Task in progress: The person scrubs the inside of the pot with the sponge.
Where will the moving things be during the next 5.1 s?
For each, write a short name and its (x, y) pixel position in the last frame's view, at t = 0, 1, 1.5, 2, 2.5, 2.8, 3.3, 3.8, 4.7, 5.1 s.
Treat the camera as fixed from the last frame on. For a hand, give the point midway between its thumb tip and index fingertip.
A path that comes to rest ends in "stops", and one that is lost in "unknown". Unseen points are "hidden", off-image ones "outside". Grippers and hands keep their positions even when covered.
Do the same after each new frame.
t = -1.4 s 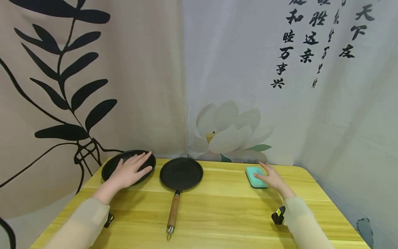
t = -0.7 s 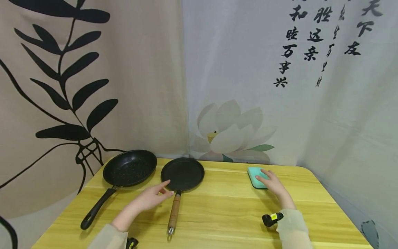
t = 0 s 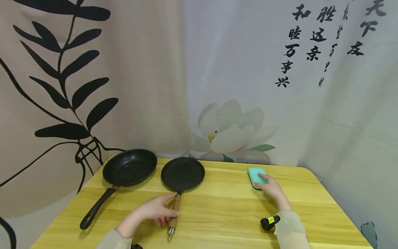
small black pan with wooden handle: (182, 176) (188, 177) (198, 177) (202, 178) stops
turquoise sponge: (259, 178) (261, 179) (258, 176) (252, 174) (246, 173) (242, 172) (231, 171) (226, 173) (219, 178) (219, 179)
left hand: (174, 201) (183, 205) (193, 206) (198, 206) (200, 206) stops
right hand: (252, 178) (255, 179) (254, 175) (247, 173) (241, 171) (237, 171) (227, 171) (222, 173) (216, 179) (216, 180)

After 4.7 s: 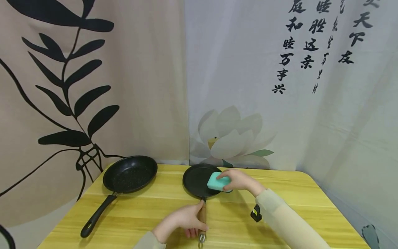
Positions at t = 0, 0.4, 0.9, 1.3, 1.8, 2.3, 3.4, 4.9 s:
turquoise sponge: (220, 182) (219, 183) (214, 185) (213, 186) (210, 187) (207, 187) (199, 184) (192, 177)
right hand: (216, 184) (216, 185) (211, 188) (209, 189) (206, 190) (203, 190) (195, 188) (186, 181)

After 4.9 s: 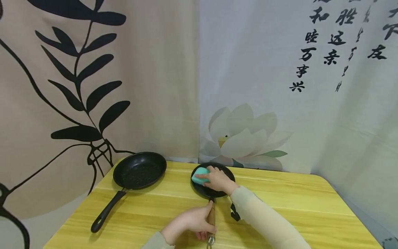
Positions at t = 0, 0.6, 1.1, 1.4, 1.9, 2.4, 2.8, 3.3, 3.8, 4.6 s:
turquoise sponge: (201, 176) (202, 173) (202, 171) (203, 171) (203, 172) (207, 170) (212, 170) (216, 171) (217, 173) (218, 178)
right hand: (195, 180) (195, 175) (196, 173) (197, 174) (197, 174) (201, 172) (206, 171) (209, 170) (210, 172) (211, 178)

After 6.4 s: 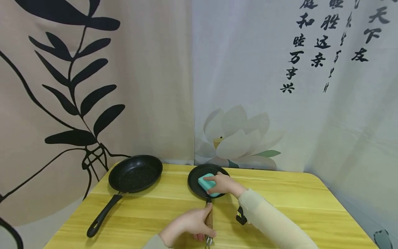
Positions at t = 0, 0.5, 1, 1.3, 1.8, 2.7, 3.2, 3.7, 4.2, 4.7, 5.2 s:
turquoise sponge: (210, 184) (206, 184) (201, 184) (199, 184) (198, 182) (198, 177) (199, 176) (200, 175) (202, 173) (207, 172) (211, 173)
right hand: (202, 185) (198, 186) (193, 186) (191, 185) (190, 183) (191, 179) (192, 177) (193, 175) (195, 174) (199, 172) (204, 173)

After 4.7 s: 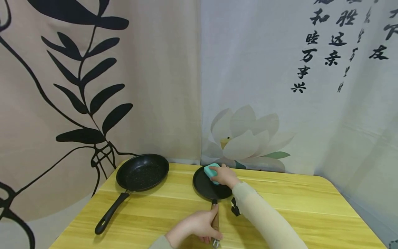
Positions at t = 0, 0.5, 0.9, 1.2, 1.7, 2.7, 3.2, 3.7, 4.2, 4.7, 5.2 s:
turquoise sponge: (213, 173) (218, 174) (220, 175) (220, 176) (220, 178) (219, 183) (217, 185) (215, 185) (213, 186) (209, 186) (207, 185)
right hand: (206, 173) (210, 174) (212, 175) (213, 175) (213, 178) (211, 184) (210, 186) (208, 187) (206, 188) (203, 188) (200, 188)

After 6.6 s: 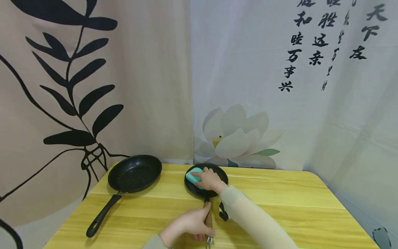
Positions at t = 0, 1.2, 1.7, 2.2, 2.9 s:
turquoise sponge: (197, 177) (198, 174) (201, 174) (206, 176) (209, 180)
right hand: (189, 178) (190, 174) (194, 175) (200, 178) (204, 181)

